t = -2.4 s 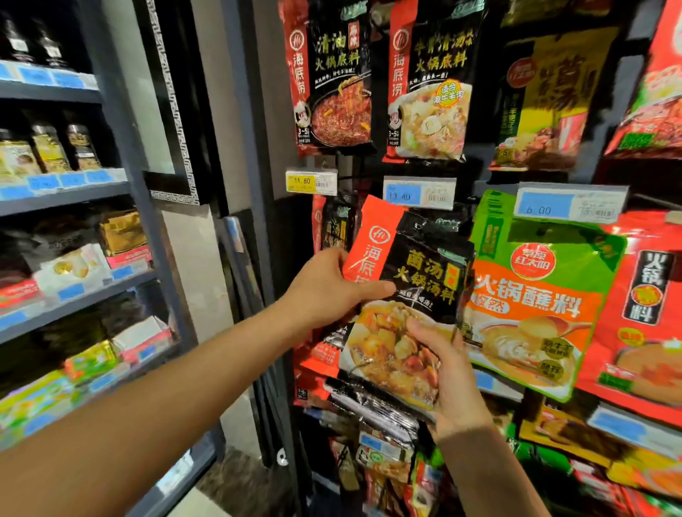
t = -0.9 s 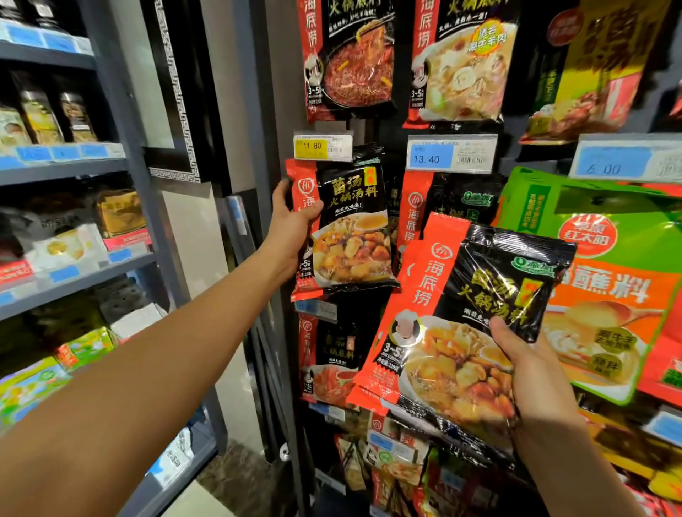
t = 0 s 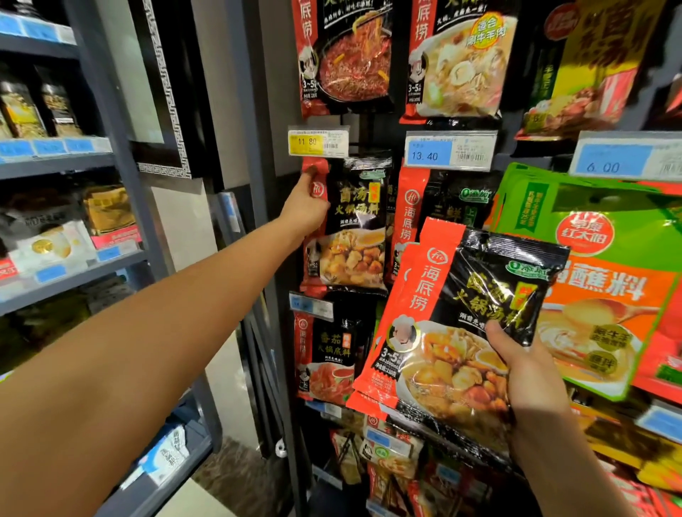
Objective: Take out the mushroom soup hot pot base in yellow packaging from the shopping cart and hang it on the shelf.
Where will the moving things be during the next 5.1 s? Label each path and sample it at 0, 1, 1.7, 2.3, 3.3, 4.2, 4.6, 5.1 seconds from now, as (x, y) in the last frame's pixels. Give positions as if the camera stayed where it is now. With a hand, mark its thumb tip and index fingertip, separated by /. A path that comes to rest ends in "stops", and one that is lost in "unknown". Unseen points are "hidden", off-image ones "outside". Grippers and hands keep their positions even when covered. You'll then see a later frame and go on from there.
black and red mushroom soup base packet: (346, 226) (368, 181) (368, 181) hidden hidden hidden hidden hidden
black and red mushroom soup base packet: (464, 336) (378, 306) (342, 251) (347, 230) stops
black and red three-delicacy soup base packet: hidden (420, 415) (456, 363) (455, 343) (452, 338) (424, 291) (432, 266) (430, 257)
black and red three-delicacy soup base packet: hidden hidden (487, 259) (487, 236) (491, 223) (584, 327) (583, 321) (597, 317)
left hand: (327, 205)/(321, 168) (371, 280)/(343, 270) (319, 239)/(300, 189) (323, 216)/(303, 168) (393, 232)/(377, 228) (407, 245)/(384, 176) (414, 220)/(411, 179) (413, 207)/(403, 169)
right hand: (483, 315)/(527, 318) (443, 301)/(441, 294) (492, 319)/(507, 301) (491, 295)/(503, 282) (493, 298)/(494, 277) (642, 310)/(616, 324) (644, 303)/(610, 303) (673, 296)/(654, 289)

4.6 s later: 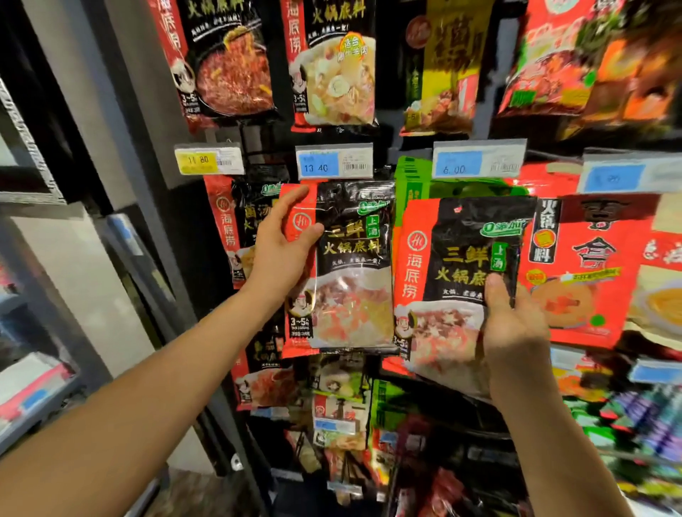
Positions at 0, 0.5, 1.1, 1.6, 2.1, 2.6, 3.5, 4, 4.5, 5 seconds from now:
black and red three-delicacy soup base packet: (341, 267) (339, 258) (314, 227) hidden hidden hidden hidden hidden hidden hidden
black and red three-delicacy soup base packet: (458, 293) (467, 289) (380, 294) (331, 263) (328, 257) (337, 262) (328, 255) (333, 243) (349, 243) hidden
left hand: (318, 227)/(309, 190) (316, 215)/(301, 179) (294, 183)/(282, 154) (313, 157)/(304, 142) (312, 157)/(305, 142) (312, 159)/(305, 144) (313, 157)/(306, 144) (307, 167)/(303, 144) (468, 380)/(470, 377) outside
right hand: (494, 273)/(474, 276) (509, 266)/(498, 261) (416, 267)/(411, 257) (364, 244)/(375, 236) (362, 232)/(371, 230) (368, 244)/(374, 238) (368, 230)/(369, 229) (357, 261)/(365, 272) (533, 417)/(528, 420) outside

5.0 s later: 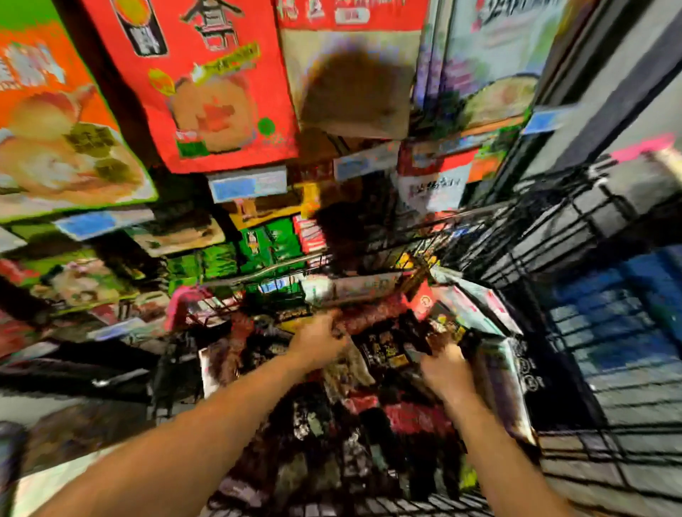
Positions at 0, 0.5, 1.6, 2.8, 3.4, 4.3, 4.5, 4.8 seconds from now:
black and red mushroom soup base packet: (373, 346) (392, 343) (499, 380) hidden hidden hidden hidden hidden
black and red mushroom soup base packet: hidden hidden (433, 336) (465, 385) (471, 379) hidden hidden hidden
black and red mushroom soup base packet: hidden hidden (359, 326) (365, 330) (408, 338) (521, 370) (557, 380) (580, 395)
left hand: (352, 338)/(341, 320) (378, 348)/(360, 346) (421, 352)/(412, 342) (367, 340)/(339, 297) (398, 337)/(374, 335) (474, 316)/(461, 321) (470, 278)/(465, 290) (498, 287)/(461, 291)
right hand: (410, 347)/(417, 346) (412, 357)/(440, 348) (525, 369)/(533, 371) (459, 396)/(482, 375) (456, 377)/(477, 360) (509, 394)/(523, 358) (546, 407)/(562, 372) (567, 413)/(589, 388)

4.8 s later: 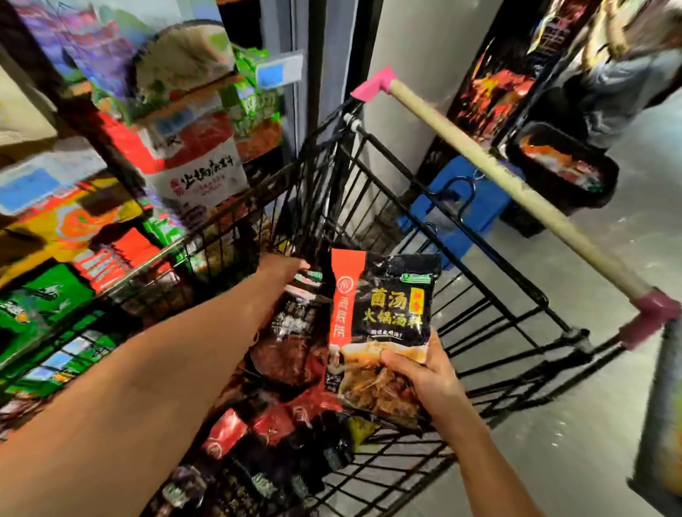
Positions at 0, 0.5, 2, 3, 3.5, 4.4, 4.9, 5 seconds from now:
black and red mushroom soup base packet: (382, 336) (383, 338) (314, 357) outside hidden hidden hidden hidden
black and red three-delicacy soup base packet: hidden (284, 316) (187, 372) outside hidden hidden hidden hidden
left hand: (317, 252)/(294, 268) (258, 324)/(256, 311) (154, 370)/(151, 376) outside unknown
right hand: (380, 356)/(397, 320) (384, 356)/(400, 316) (327, 376)/(326, 340) outside/(25, 419) unknown

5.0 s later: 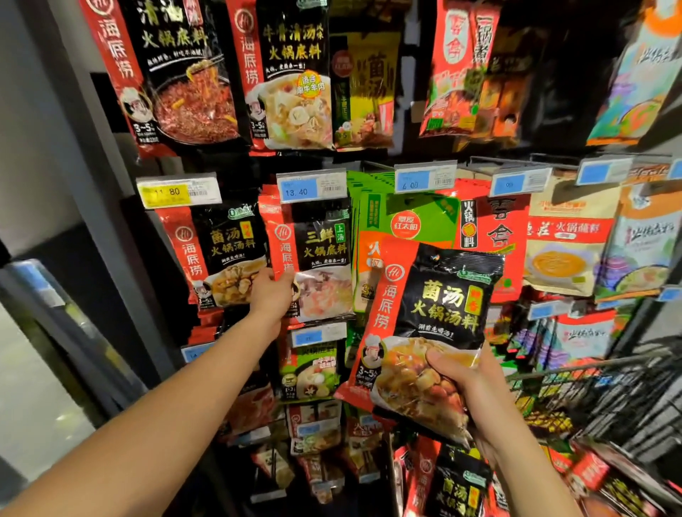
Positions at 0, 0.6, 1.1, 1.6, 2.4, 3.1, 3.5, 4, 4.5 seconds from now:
black and red mushroom soup base packet: hidden hidden hidden hidden hidden (348, 302) (360, 296) (361, 292) (345, 301)
black and red mushroom soup base packet: hidden hidden (355, 338) (359, 315) (328, 321) (224, 275) (233, 281) (230, 270) (220, 264)
black and red mushroom soup base packet: (426, 336) (383, 332) (248, 313) (228, 261) (228, 251) hidden hidden hidden hidden
black and red three-delicacy soup base packet: (312, 259) (315, 218) stops
left hand: (289, 266)/(288, 268) (374, 336)/(327, 324) (245, 316)/(221, 311) (224, 263)/(211, 259) (321, 311)/(296, 305) (217, 270)/(191, 263) (220, 284)/(195, 269) (220, 266)/(204, 266) (221, 268)/(189, 285)
right hand: (424, 349)/(443, 316) (381, 350)/(375, 318) (376, 317)/(378, 313) (378, 298)/(388, 289) (346, 303)/(359, 274) (377, 294)/(373, 261) (387, 290)/(393, 259) (387, 288)/(394, 254) (373, 296)/(377, 258)

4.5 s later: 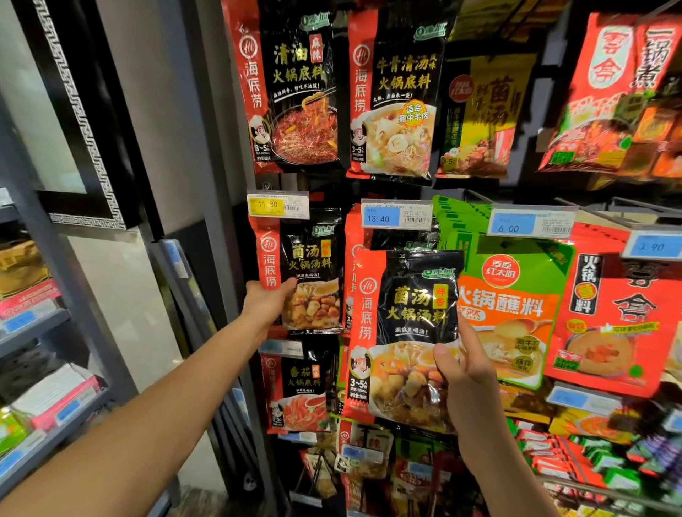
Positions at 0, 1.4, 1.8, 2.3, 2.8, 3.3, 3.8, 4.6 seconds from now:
black and red mushroom soup base packet: (405, 339) (284, 285) (285, 285) (286, 308) (288, 285) (291, 277) (297, 281) (295, 289)
black and red mushroom soup base packet: (300, 272) hidden hidden (305, 235) hidden hidden hidden hidden
left hand: (299, 276)/(272, 284) (263, 200)/(267, 189) (263, 201)/(268, 189) (267, 201)/(268, 190) (268, 200)/(267, 189) (268, 216)/(265, 186) (270, 212)/(267, 182) (269, 208)/(266, 176)
right hand: (436, 343)/(451, 302) (310, 282)/(327, 263) (312, 285)/(331, 267) (317, 308)/(330, 283) (322, 285)/(330, 264) (325, 275)/(335, 254) (332, 283)/(340, 262) (329, 288)/(338, 264)

